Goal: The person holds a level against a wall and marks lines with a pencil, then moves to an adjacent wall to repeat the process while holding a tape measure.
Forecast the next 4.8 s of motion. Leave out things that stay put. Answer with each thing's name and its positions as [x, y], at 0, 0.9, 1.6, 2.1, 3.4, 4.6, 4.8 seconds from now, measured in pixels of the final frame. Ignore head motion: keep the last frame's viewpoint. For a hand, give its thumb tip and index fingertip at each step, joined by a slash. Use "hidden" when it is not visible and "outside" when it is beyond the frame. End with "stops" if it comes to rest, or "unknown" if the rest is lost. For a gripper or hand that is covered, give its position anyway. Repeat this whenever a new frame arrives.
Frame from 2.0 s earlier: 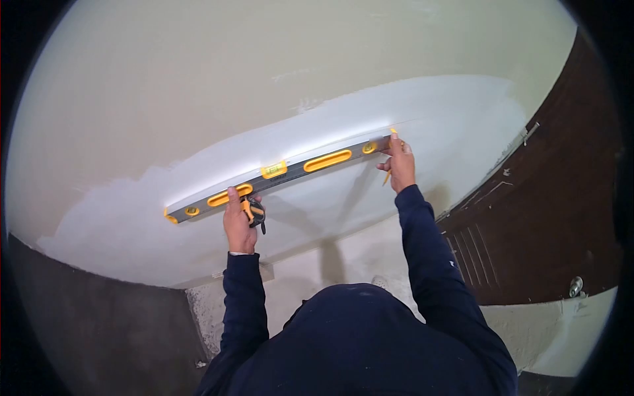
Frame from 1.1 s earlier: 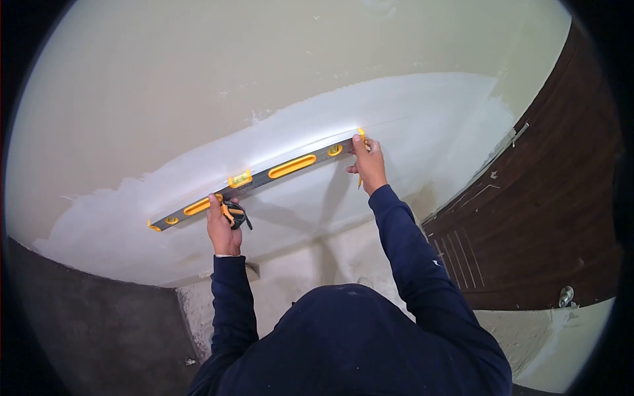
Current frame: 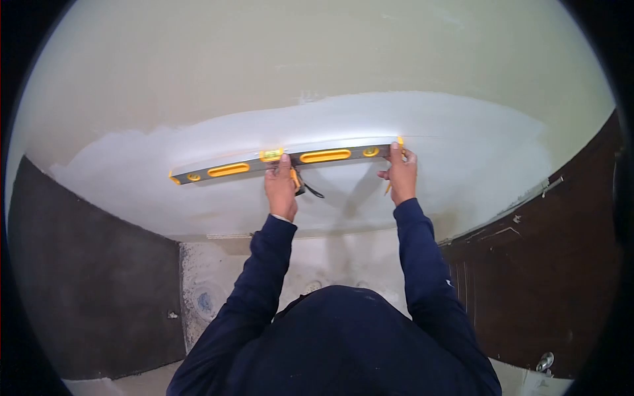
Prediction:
left hand: [284, 156]/[284, 155] [286, 157]/[282, 158] [287, 156]/[282, 158] [287, 156]/[283, 157] [286, 157]/[283, 161] [296, 154]/[298, 157] [296, 154]/[298, 157]

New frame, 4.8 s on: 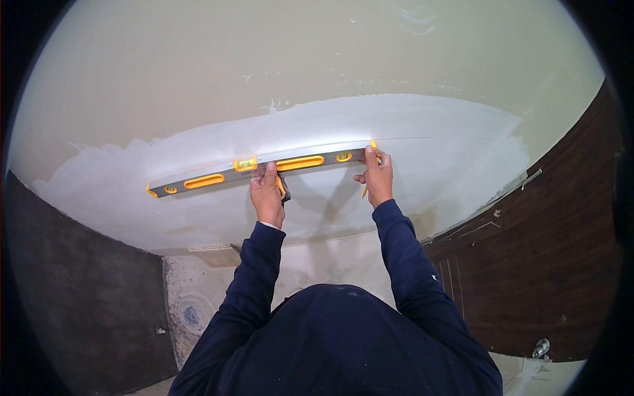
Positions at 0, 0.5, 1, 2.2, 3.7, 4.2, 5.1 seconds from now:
yellow pencil: [366, 191] [365, 189] [365, 188] [365, 187] [282, 163] [323, 156] [372, 201]
right hand: [370, 147]/[370, 152] [371, 146]/[370, 152] [370, 145]/[370, 152] [369, 146]/[369, 152] [279, 164]/[282, 157] [324, 159]/[325, 152] [389, 161]/[384, 161]

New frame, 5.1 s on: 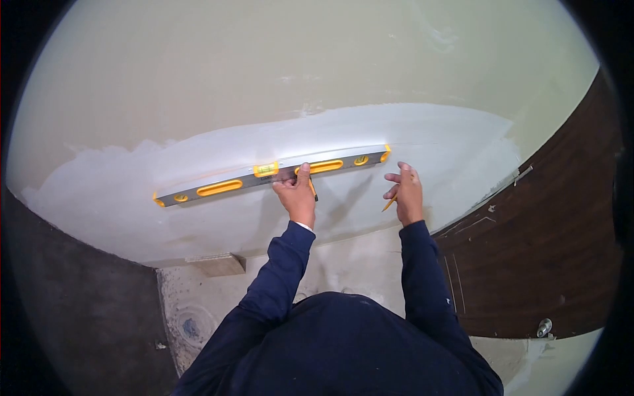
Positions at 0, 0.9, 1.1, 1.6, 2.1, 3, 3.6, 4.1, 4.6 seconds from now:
gray and yellow spirit level: [267, 175] [268, 175] [267, 175] [267, 175] [267, 175] [268, 175] [267, 176] [267, 175] [203, 188]
black and yellow tape measure: [313, 190] [314, 191] [313, 190] [313, 190] [313, 190] [312, 190] [313, 191] [310, 191] [243, 199]
yellow pencil: [390, 202] [379, 175] [372, 174] [373, 174] [372, 175] [348, 165] [407, 183] [379, 194] [340, 173]
left hand: [305, 165]/[289, 169] [305, 166]/[289, 165] [305, 165]/[288, 169] [305, 164]/[288, 170] [306, 166]/[290, 166] [303, 165]/[288, 168] [306, 165]/[290, 167] [296, 164]/[292, 165] [226, 174]/[229, 176]
right hand: [407, 165]/[399, 165] [401, 161]/[378, 171] [394, 158]/[373, 171] [393, 157]/[375, 171] [391, 159]/[373, 171] [349, 170]/[349, 164] [424, 161]/[412, 160] [386, 150]/[383, 155] [327, 167]/[329, 169]

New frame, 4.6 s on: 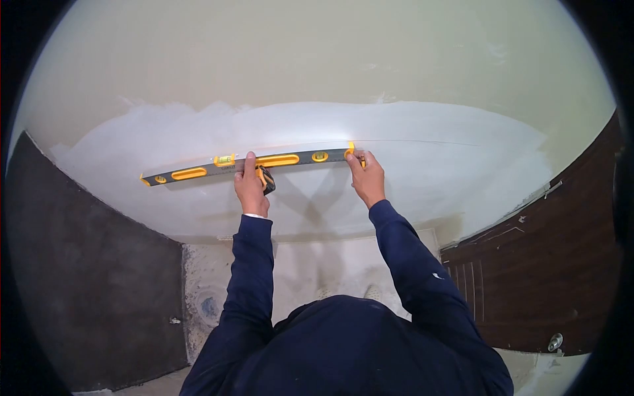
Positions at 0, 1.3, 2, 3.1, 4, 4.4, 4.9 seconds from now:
gray and yellow spirit level: [228, 166] [244, 164] [239, 165] [229, 167] [224, 168] [220, 167] [217, 172]
black and yellow tape measure: [266, 180] [256, 185] [249, 185] [252, 188] [253, 187] [250, 188] [249, 191]
yellow pencil: [364, 164] hidden hidden [432, 351] [366, 220] [337, 203] [336, 205]
brown wooden door with blue film on one side: [545, 267] [545, 267] [571, 267] [543, 280] [475, 214] stops
left hand: [252, 155]/[255, 157] [247, 159]/[255, 161] [241, 160]/[249, 163] [250, 161]/[251, 159] [251, 163]/[244, 155] [248, 163]/[242, 156] [246, 168]/[242, 162]
right hand: [350, 157]/[353, 159] [448, 237]/[454, 236] [557, 343]/[549, 349] [487, 338]/[474, 329] [397, 178]/[397, 178] [337, 150]/[348, 153] [337, 155]/[347, 157]

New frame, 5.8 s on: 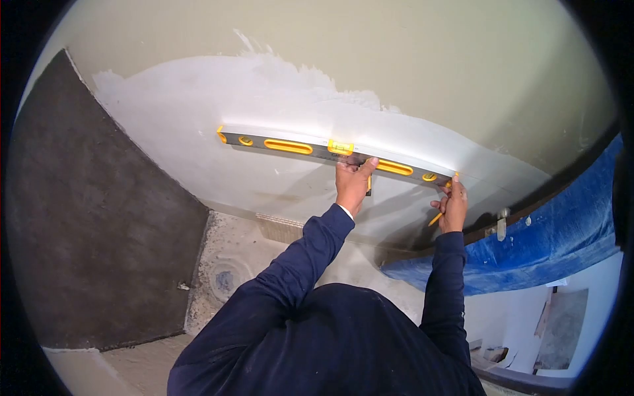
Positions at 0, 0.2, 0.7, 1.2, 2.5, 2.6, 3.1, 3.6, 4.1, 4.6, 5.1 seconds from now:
yellow pencil: [437, 217] [436, 218] [435, 219] [435, 220] [405, 174] [413, 176] [458, 193] [375, 163] [308, 150] [229, 139] [344, 162]
left hand: [376, 159]/[368, 148] [376, 160]/[368, 149] [375, 161]/[367, 152] [375, 162]/[368, 153] [374, 166]/[366, 157] [375, 165]/[366, 157] [374, 163]/[366, 157] [370, 166]/[364, 160] stops
right hand: [457, 177]/[450, 181] [456, 178]/[449, 182] [456, 179]/[449, 182] [455, 179]/[449, 183] [410, 179]/[410, 176] [417, 180]/[416, 176] [460, 194]/[458, 193] [381, 168]/[380, 165] [315, 158]/[319, 150] [235, 152]/[233, 141] [344, 171]/[345, 161]

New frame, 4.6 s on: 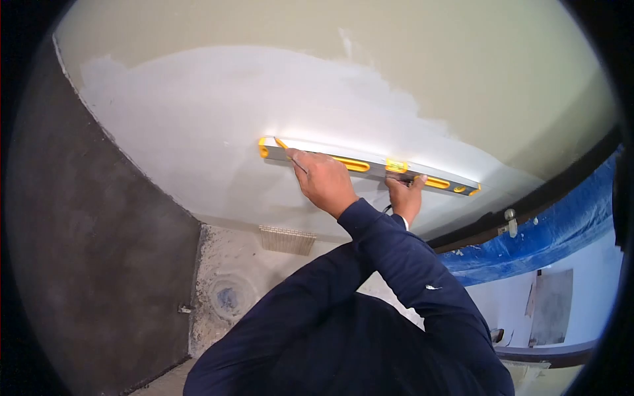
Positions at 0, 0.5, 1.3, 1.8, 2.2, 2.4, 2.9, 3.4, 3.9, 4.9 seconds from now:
gray and yellow spirit level: [386, 168] [383, 169] [390, 169] [390, 169] [336, 174] [264, 178] [180, 152] stops
black and yellow tape measure: hidden hidden [415, 200] [412, 203] [367, 205] [299, 205] [209, 178] [201, 172] stops
yellow pencil: [288, 150] [415, 180] [461, 219] [459, 214] [431, 218] [380, 218] [296, 194] [296, 198] [306, 173] [309, 171]
left hand: [423, 175]/[402, 172] [411, 177]/[399, 171] [423, 175]/[413, 169] [419, 176]/[402, 172] [374, 179]/[370, 177] [296, 179]/[293, 177] [204, 151]/[205, 147] [198, 145]/[198, 142] stops
right hand: [297, 166]/[293, 153] [417, 188]/[416, 178] [483, 187]/[472, 190] [478, 183]/[470, 188] [447, 183]/[442, 189] [388, 176]/[387, 184] [301, 150]/[305, 159] [296, 153]/[302, 161] [291, 161]/[297, 163] [293, 159]/[300, 162]

